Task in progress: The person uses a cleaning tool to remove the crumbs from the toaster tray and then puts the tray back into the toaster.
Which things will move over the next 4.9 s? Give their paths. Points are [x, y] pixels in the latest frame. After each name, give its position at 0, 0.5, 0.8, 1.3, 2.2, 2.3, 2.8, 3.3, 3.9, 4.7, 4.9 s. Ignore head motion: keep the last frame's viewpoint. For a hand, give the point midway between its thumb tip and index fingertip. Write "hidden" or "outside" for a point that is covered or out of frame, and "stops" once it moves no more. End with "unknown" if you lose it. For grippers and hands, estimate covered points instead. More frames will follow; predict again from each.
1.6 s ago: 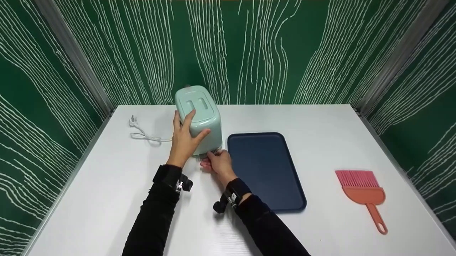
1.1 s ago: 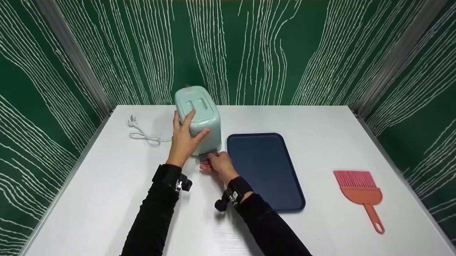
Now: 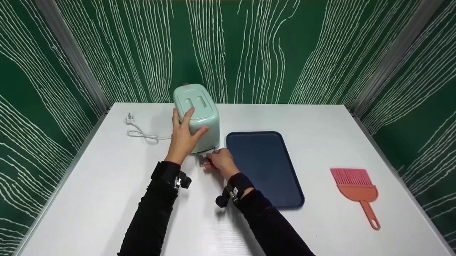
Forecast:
metal crumb tray: [205, 156] [205, 157] [206, 158] [206, 159] [207, 160] [207, 161] [207, 162] [209, 164] [210, 165] stops
right hand: [218, 154] [217, 155] [217, 156] [217, 158] [219, 161] [219, 162] [220, 164] [221, 167] [222, 169] [223, 173] [223, 174]

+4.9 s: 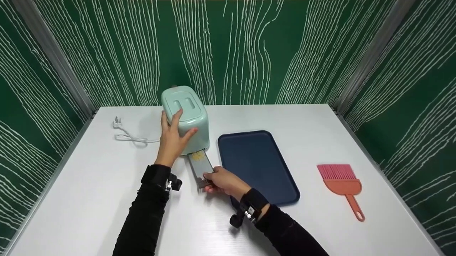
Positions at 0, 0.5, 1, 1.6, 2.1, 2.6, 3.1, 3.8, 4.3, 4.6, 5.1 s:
metal crumb tray: [201, 168] [201, 169] [202, 170] [204, 171] [207, 170] [215, 162] [227, 150] [241, 140] [244, 138] [243, 138] [240, 140]
left hand: [198, 118] [198, 118] [198, 118] [198, 118] [199, 118] [198, 118] [198, 114] [219, 117] [240, 136] [248, 142] [250, 145]
right hand: [214, 174] [215, 176] [216, 179] [218, 181] [222, 181] [229, 173] [240, 162] [251, 151] [254, 150] [254, 151] [249, 152]

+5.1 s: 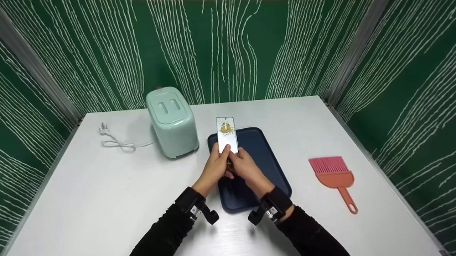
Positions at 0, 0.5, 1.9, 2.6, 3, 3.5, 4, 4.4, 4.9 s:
metal crumb tray: [227, 139] [228, 141] [227, 147] [226, 148] [227, 148] [227, 149] [227, 150] [229, 154] [229, 159]
orange hand brush with pink bristles: [334, 178] [334, 178] [334, 178] [333, 177] [337, 177] [341, 177] [347, 170] [336, 161] [309, 149]
left hand: [238, 144] [240, 147] [236, 151] [235, 153] [236, 153] [236, 154] [235, 154] [236, 158] [234, 163]
right hand: [238, 151] [242, 150] [349, 179] [354, 189] [357, 189] [358, 185] [362, 181] [354, 174] [330, 163]

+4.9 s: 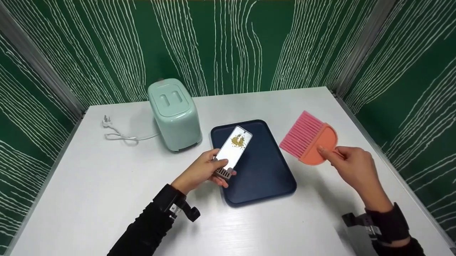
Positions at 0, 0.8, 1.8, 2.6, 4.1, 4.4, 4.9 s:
metal crumb tray: [232, 152] [228, 159] [221, 162] [227, 158] [230, 156] [230, 156] [227, 161]
orange hand brush with pink bristles: [316, 143] [258, 139] [249, 152] [258, 147] [276, 140] [275, 137] [255, 141]
right hand: [338, 157] [282, 149] [272, 159] [279, 155] [297, 149] [297, 147] [278, 152]

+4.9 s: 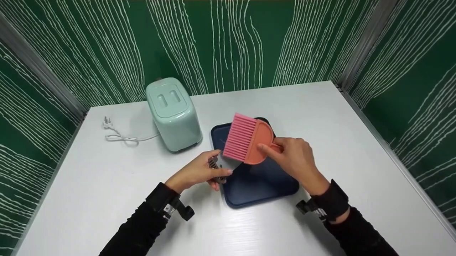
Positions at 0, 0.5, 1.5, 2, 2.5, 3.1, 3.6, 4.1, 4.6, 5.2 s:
metal crumb tray: [227, 161] [219, 164] [231, 157] [231, 157] [228, 162] [229, 161] [232, 158] stops
orange hand brush with pink bristles: [255, 141] [249, 153] [273, 143] [279, 136] [259, 142] [259, 141] [267, 140] [274, 140] [276, 134] [276, 135]
right hand: [279, 152] [273, 160] [296, 151] [302, 145] [283, 154] [283, 152] [290, 149] [295, 149] [299, 146] [298, 145]

